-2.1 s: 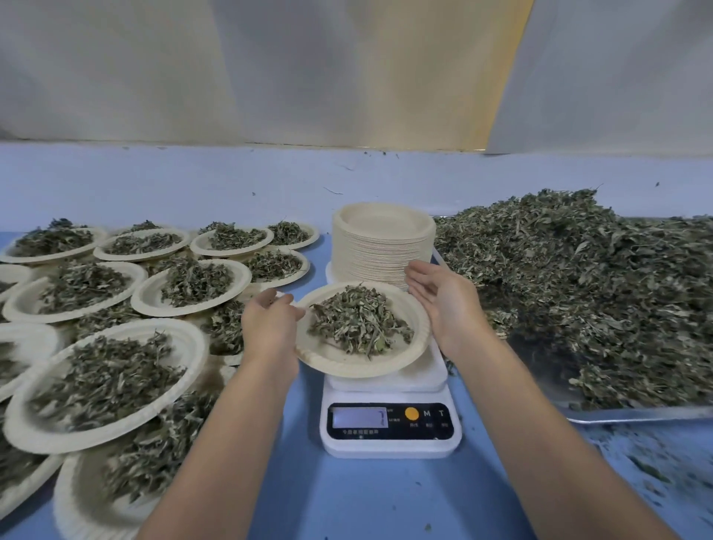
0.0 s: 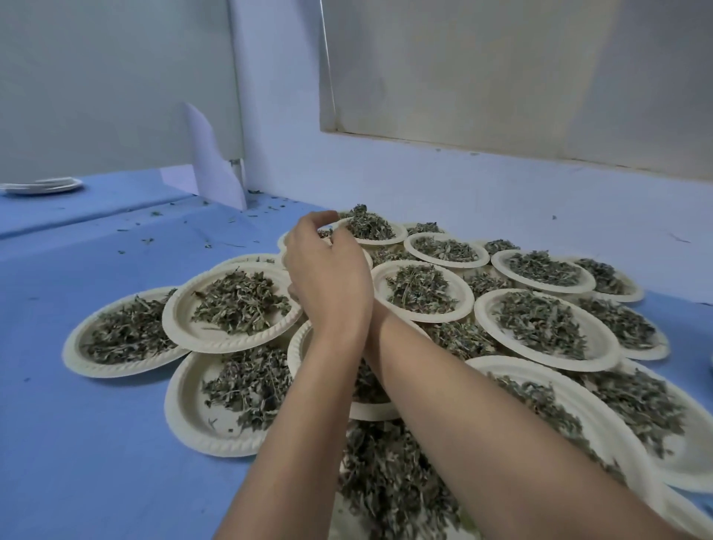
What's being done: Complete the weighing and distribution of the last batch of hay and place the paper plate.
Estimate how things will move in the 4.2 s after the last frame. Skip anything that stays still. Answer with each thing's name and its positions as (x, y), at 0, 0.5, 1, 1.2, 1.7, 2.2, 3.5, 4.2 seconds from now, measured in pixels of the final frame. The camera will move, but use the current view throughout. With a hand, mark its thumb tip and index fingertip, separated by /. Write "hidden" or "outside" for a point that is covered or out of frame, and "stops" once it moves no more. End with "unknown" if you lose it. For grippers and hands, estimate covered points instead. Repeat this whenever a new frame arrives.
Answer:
left hand: (336, 231)/(339, 208) (325, 238)/(333, 216) (396, 232)/(409, 210) (524, 242)/(558, 221) outside outside outside outside

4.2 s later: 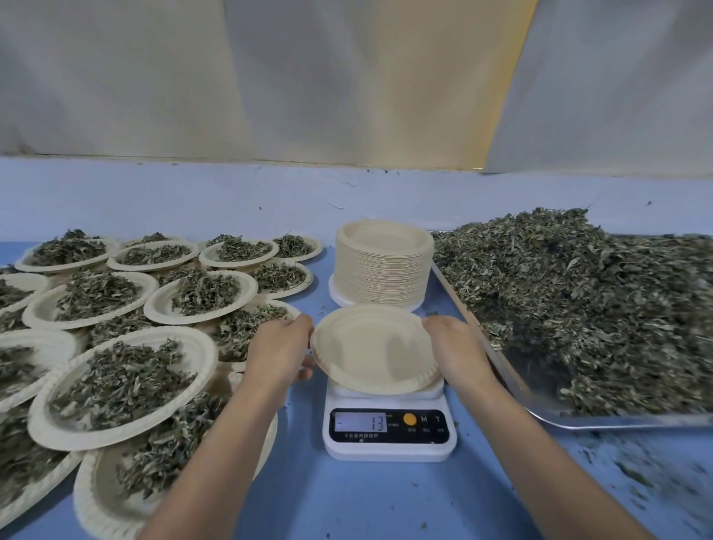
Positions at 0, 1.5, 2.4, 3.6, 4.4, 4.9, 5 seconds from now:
handful of dried leaves: hidden (516, 295) (493, 305) (518, 280) (375, 311) (380, 318) (381, 316)
left hand: (307, 326)/(316, 335) (446, 270)/(471, 272) (431, 282)/(455, 283) (416, 285)/(439, 285) (298, 264)/(317, 253) (310, 266)/(332, 260) (311, 268)/(333, 260)
right hand: (429, 320)/(426, 345) (504, 300)/(509, 312) (473, 309)/(479, 301) (535, 263)/(535, 257) (375, 284)/(363, 282) (366, 267)/(364, 269) (377, 253)/(373, 255)

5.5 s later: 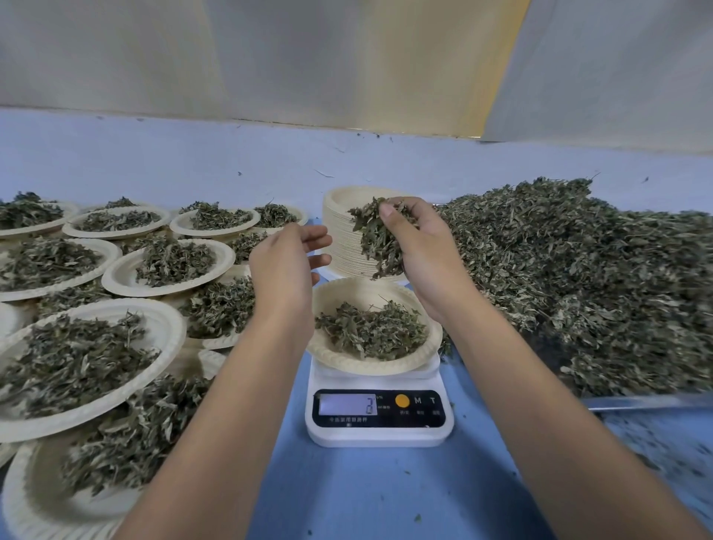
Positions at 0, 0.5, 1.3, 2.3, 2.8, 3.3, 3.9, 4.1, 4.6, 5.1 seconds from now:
handful of dried leaves: (377, 287) (372, 299) (372, 302) (376, 322) stops
left hand: (297, 236)/(324, 226) (296, 237)/(322, 229) (308, 230)/(330, 226) (322, 241)/(328, 230) (316, 233)/(319, 223) (336, 240)/(346, 226) (337, 242)/(343, 231) (323, 240)/(329, 228) (323, 239)/(328, 227) (338, 241)/(348, 225)
right hand: (385, 204)/(379, 205) (361, 237)/(357, 235) (371, 214)/(373, 213) (376, 219)/(369, 207) (365, 236)/(360, 235) (341, 252)/(338, 228) (361, 234)/(359, 228) (375, 227)/(375, 222) (366, 234)/(362, 230) (341, 256)/(341, 240)

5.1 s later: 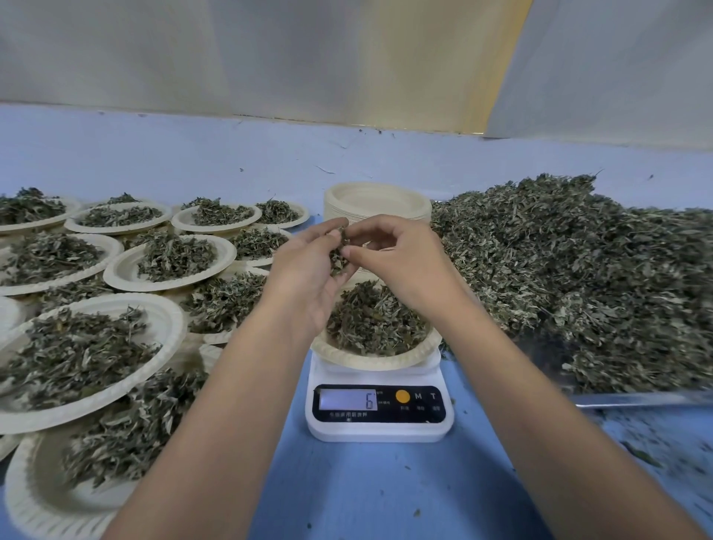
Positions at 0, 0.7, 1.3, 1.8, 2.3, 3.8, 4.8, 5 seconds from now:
beige paper plate: (374, 322) (374, 322) (374, 322) (374, 322) (374, 322) (374, 322) (351, 304) (301, 266)
handful of dried leaves: (375, 318) (375, 318) (375, 318) (375, 318) (375, 318) (375, 318) (352, 299) (303, 262)
left hand: (339, 236)/(349, 220) (331, 239)/(345, 226) (320, 236)/(332, 221) (390, 224)/(407, 210) (518, 279)/(525, 262) (330, 233)/(347, 220) (284, 287)/(286, 264) (234, 260)/(237, 235)
right hand: (342, 251)/(342, 235) (373, 224)/(371, 217) (358, 233)/(356, 229) (416, 206)/(395, 203) (544, 246)/(530, 244) (447, 245)/(430, 237) (408, 248)/(393, 243) (370, 240)/(357, 241)

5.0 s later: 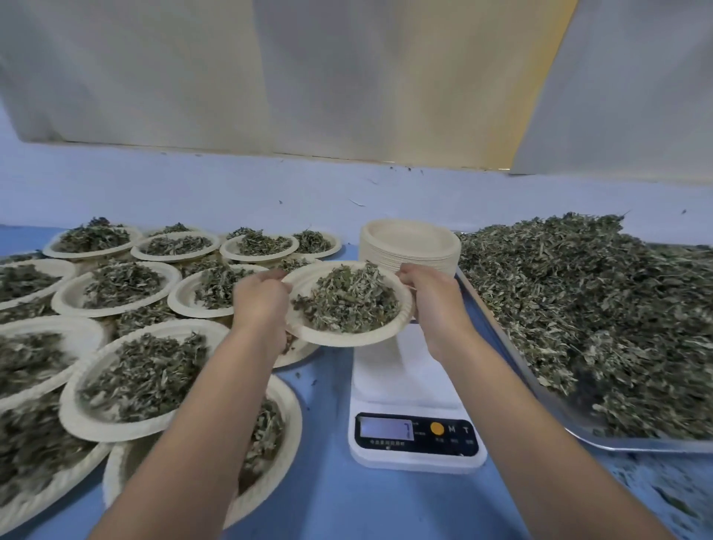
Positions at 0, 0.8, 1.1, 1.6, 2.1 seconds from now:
beige paper plate: (345, 303) (193, 221) (194, 247) (189, 250) (190, 242)
handful of dried leaves: (346, 298) (194, 215) (195, 243) (192, 247) (200, 241)
left hand: (283, 292)/(286, 269) (158, 232)/(151, 239) (168, 263)/(161, 261) (164, 267)/(154, 270) (185, 219)/(198, 219)
right hand: (405, 278)/(392, 278) (239, 220)/(240, 223) (241, 241)/(238, 249) (244, 243)/(241, 250) (280, 235)/(273, 239)

